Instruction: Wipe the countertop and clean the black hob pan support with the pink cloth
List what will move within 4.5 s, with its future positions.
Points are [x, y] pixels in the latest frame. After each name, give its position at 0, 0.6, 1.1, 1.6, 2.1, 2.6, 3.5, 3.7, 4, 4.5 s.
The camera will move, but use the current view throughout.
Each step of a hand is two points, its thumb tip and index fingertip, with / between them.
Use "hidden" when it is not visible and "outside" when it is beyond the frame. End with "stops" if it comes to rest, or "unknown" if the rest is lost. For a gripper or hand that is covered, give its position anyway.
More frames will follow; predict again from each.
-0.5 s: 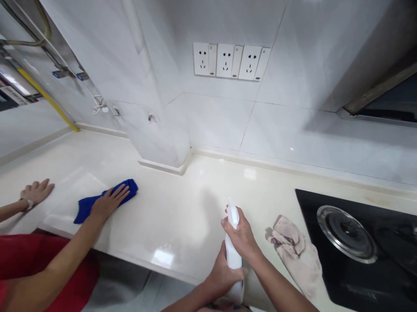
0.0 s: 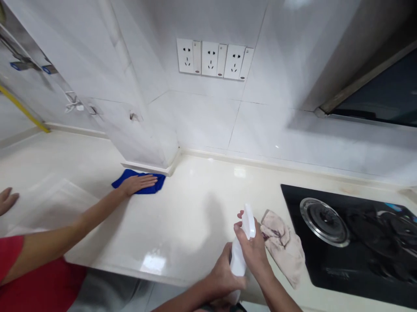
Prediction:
white spray bottle: [239, 253] [190, 226] [143, 196] [141, 191] [141, 191] [141, 191] [143, 195] stops
pink cloth: [284, 245] [284, 245] [276, 237] [261, 232] [279, 238] [268, 235] [306, 242] [321, 230] [315, 203] [259, 187]
left hand: [249, 286]/[242, 248] [196, 236]/[187, 222] [159, 197]/[144, 198] [192, 230]/[191, 222] [196, 210]/[196, 204] [189, 207]/[184, 201] unknown
right hand: [236, 224]/[239, 216] [233, 242]/[237, 220] [282, 250]/[285, 240] [262, 245]/[260, 237] [285, 222]/[282, 228] [274, 243]/[271, 236] [322, 229]/[315, 228] [339, 218]/[332, 219] [337, 188]/[332, 185] [264, 175]/[265, 169]

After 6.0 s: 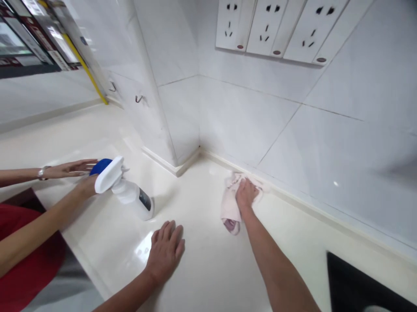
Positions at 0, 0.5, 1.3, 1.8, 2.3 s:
pink cloth: [235, 201] [207, 184] [296, 231] [213, 193] [303, 237]
right hand: [245, 181]/[244, 178] [193, 172]/[194, 164] [302, 216]/[311, 221] [201, 180]/[205, 168] [307, 220]/[314, 219]

